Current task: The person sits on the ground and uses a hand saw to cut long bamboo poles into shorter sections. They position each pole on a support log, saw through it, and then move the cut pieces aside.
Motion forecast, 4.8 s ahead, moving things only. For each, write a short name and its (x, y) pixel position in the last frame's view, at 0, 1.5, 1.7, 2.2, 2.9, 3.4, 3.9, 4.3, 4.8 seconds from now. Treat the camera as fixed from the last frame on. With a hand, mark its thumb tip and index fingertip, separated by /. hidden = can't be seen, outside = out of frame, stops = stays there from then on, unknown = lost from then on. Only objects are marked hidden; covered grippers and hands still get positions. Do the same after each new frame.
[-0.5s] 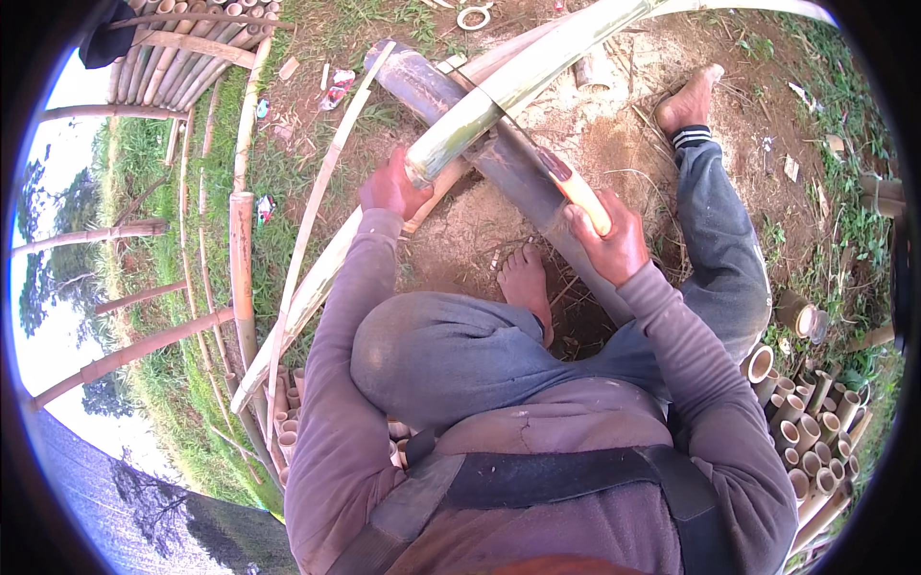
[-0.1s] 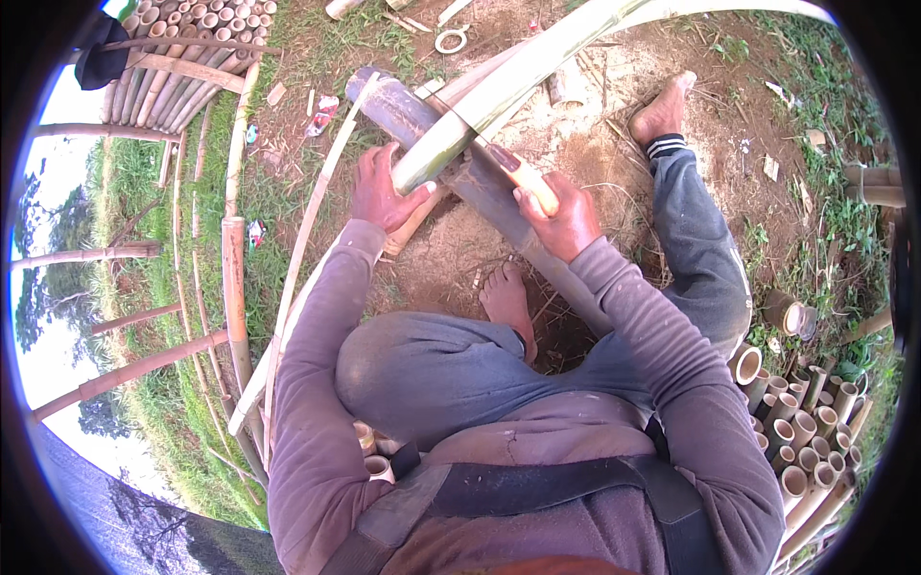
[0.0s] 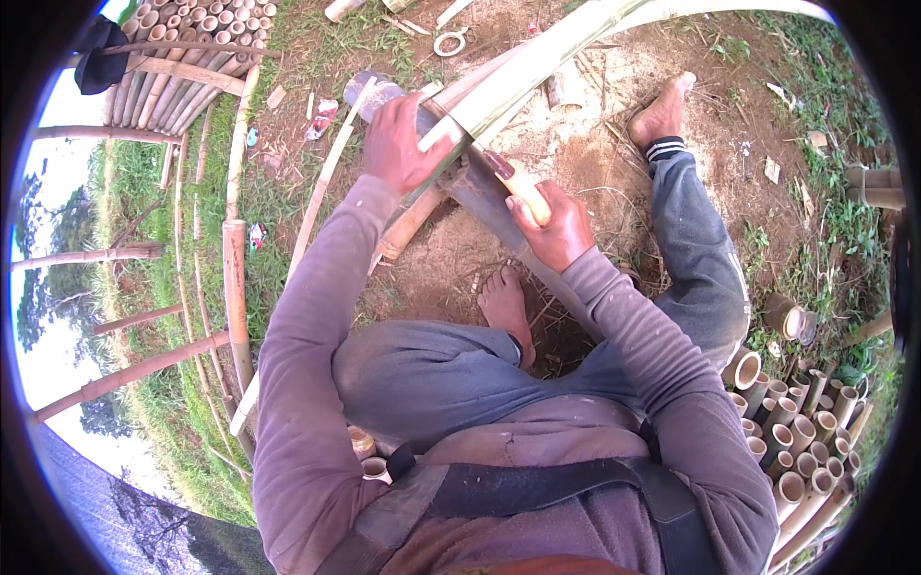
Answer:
hand saw with orange handle: (492, 161) (532, 213) (491, 154) (487, 154) (524, 204) (567, 279) (560, 245) (585, 230) (552, 167)
short green bamboo section: (554, 52) (529, 86) (533, 82) (575, 29) (608, 69) (627, 121) (628, 126) (579, 77) (624, 67)
left hand: (452, 144)/(420, 92) (525, 103)/(503, 56) (528, 103)/(504, 54) (521, 105)/(500, 63) (559, 139)/(539, 85) (579, 178)/(565, 133) (583, 173)/(572, 119) (536, 111)/(534, 65) (412, 296)/(408, 293)
right hand: (510, 202)/(533, 200) (551, 268)/(566, 236) (505, 200)/(520, 179) (509, 204)/(520, 180) (537, 259)/(551, 231) (577, 332)/(591, 305) (567, 292)/(583, 277) (582, 302)/(606, 280) (536, 220)/(548, 183)

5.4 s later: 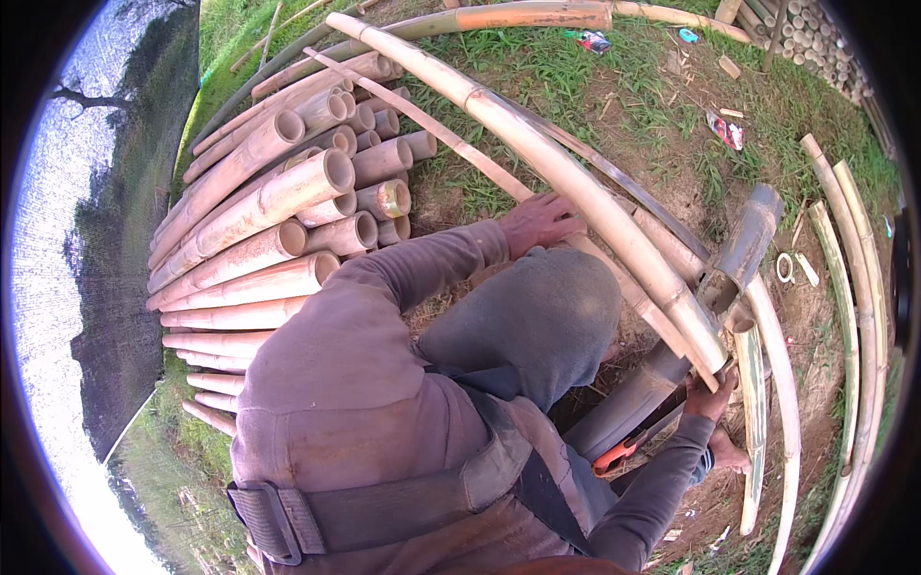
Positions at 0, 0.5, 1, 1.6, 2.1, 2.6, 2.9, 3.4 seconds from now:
long pale bamboo pole: (561, 172) (540, 154) (550, 137) (289, 200) (185, 242) (199, 210) (209, 232) hidden
short green bamboo section: (753, 424) (753, 424) (753, 424) (753, 424) (753, 424) (753, 424) (753, 424) (739, 440)
thin bamboo measuring strip: (518, 191) (465, 211) stops
left hand: (564, 254)/(581, 228) (548, 142)/(554, 153) (584, 152)/(587, 152) (279, 181)/(323, 167) (334, 163)/(289, 121) (256, 182)/(244, 155) (343, 114)/(331, 90) (708, 358)/(737, 354)
right hand: (733, 369)/(717, 354) (742, 358)/(735, 352) (782, 377)/(777, 369) (783, 174)/(779, 167) (432, 103)/(461, 72) (749, 370)/(754, 363) (683, 431)/(688, 430) (666, 433)/(667, 432)

